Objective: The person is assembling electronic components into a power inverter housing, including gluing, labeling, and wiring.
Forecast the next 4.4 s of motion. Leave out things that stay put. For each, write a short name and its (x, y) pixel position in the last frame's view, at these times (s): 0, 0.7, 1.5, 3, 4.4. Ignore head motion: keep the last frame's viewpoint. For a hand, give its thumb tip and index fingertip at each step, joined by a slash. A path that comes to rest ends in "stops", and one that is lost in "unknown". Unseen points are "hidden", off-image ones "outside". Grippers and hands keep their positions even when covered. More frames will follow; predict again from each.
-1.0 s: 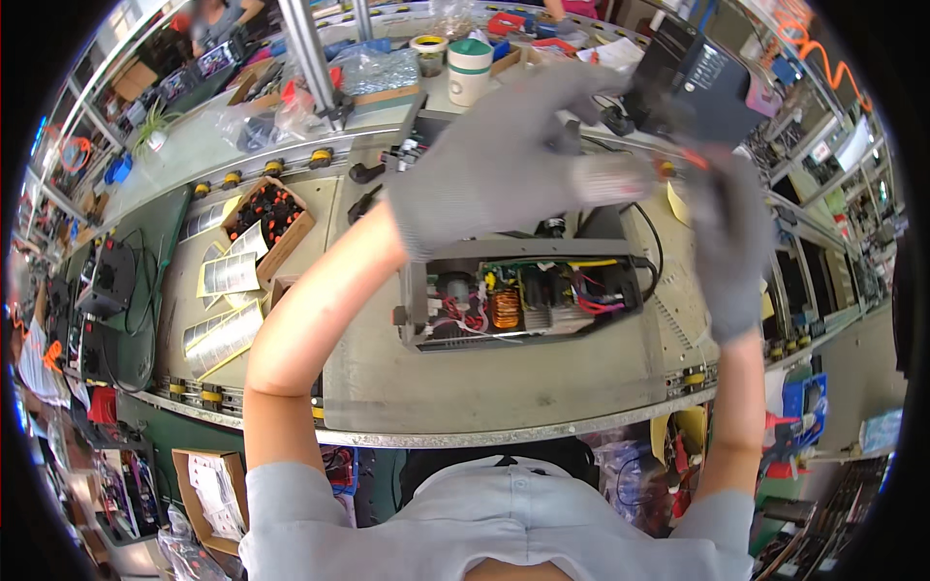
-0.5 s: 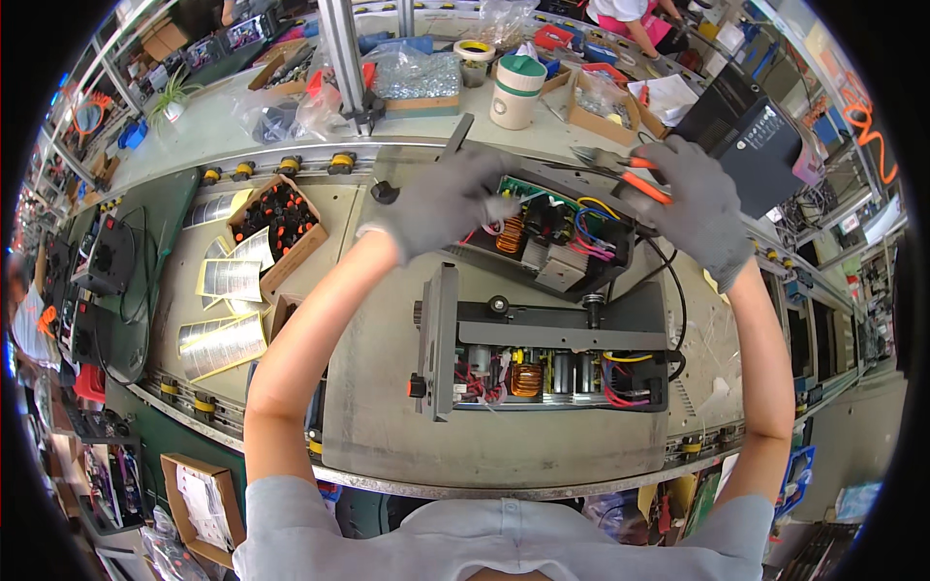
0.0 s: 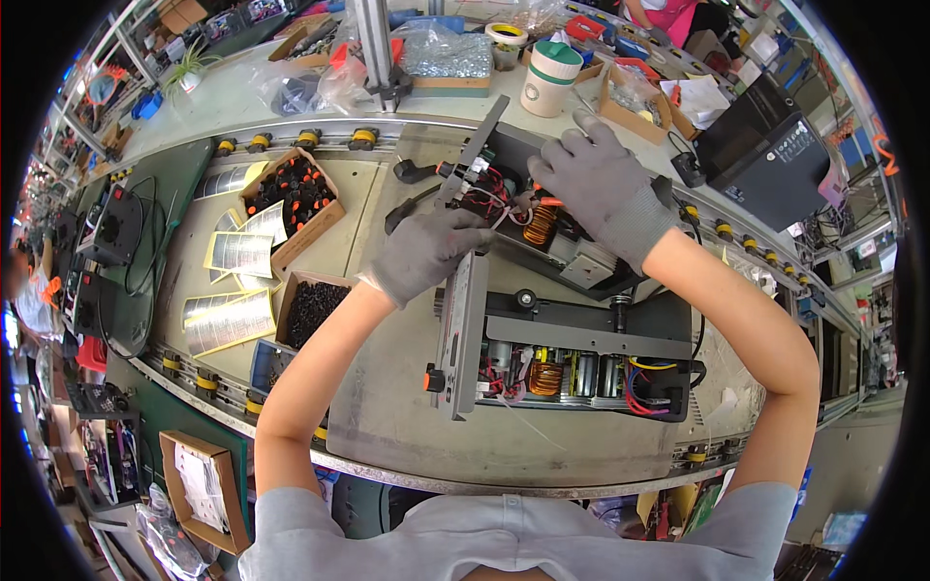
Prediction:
orange-handled wire cutters: (541, 199) (521, 204) (510, 381) (682, 535) outside
white zip tie tail: (533, 427) (533, 427) (502, 414) hidden hidden
left hand: (468, 250)/(490, 238) (473, 230)/(480, 221) (499, 442)/(514, 430) (667, 499)/(683, 488) (605, 173)/(586, 158)
right hand: (563, 179)/(547, 166) (546, 189)/(544, 187) (545, 369)/(519, 364) (662, 518)/(691, 507) (734, 394)/(740, 400)

